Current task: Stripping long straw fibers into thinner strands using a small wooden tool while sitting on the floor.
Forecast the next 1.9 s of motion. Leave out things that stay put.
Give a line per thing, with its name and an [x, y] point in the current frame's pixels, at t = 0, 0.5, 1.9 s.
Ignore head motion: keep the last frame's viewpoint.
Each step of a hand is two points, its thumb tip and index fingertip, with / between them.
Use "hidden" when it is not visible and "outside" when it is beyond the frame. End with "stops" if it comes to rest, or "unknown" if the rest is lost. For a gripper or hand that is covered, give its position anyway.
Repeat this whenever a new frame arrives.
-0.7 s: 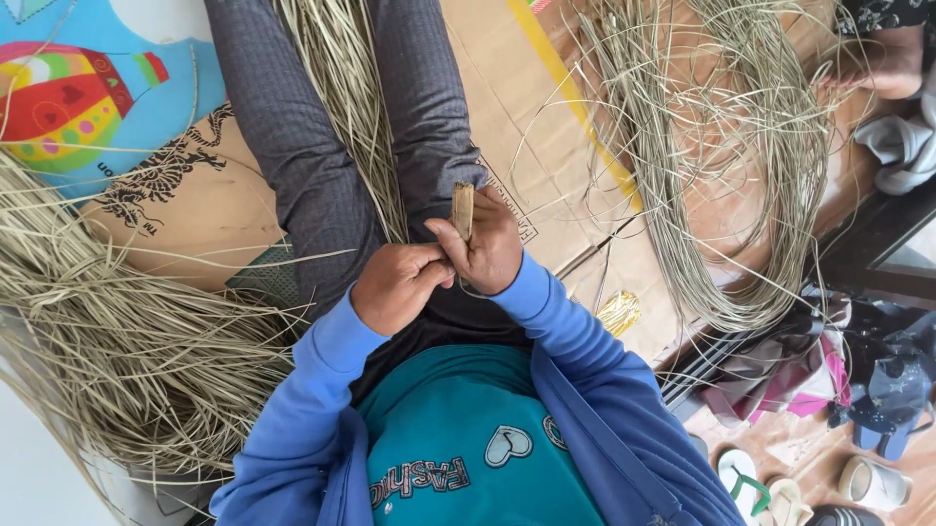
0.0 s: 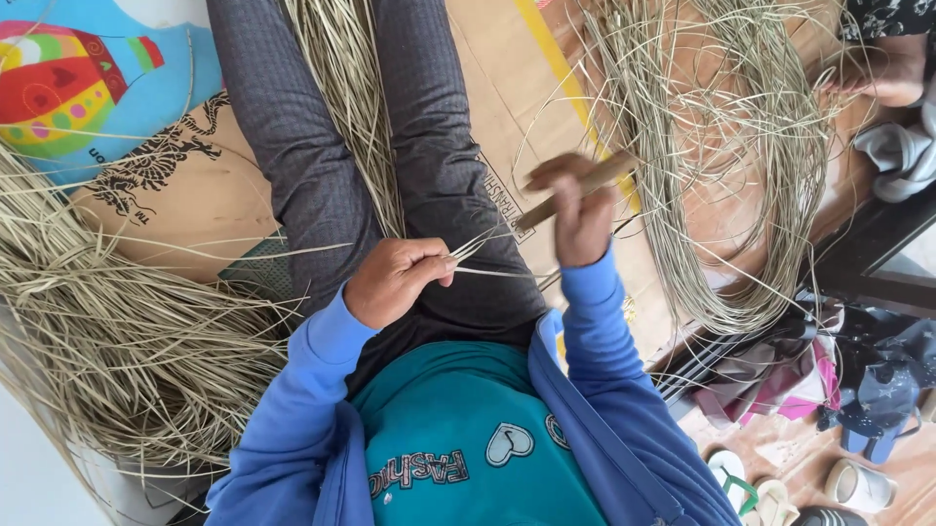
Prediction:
small wooden stripping tool: [576, 190] [568, 165] [496, 236]
left hand: [449, 254]/[448, 287] [440, 274]/[440, 300] [466, 252]/[443, 290]
right hand: [559, 176]/[530, 188] [547, 152]/[527, 195] [480, 223]/[469, 248]

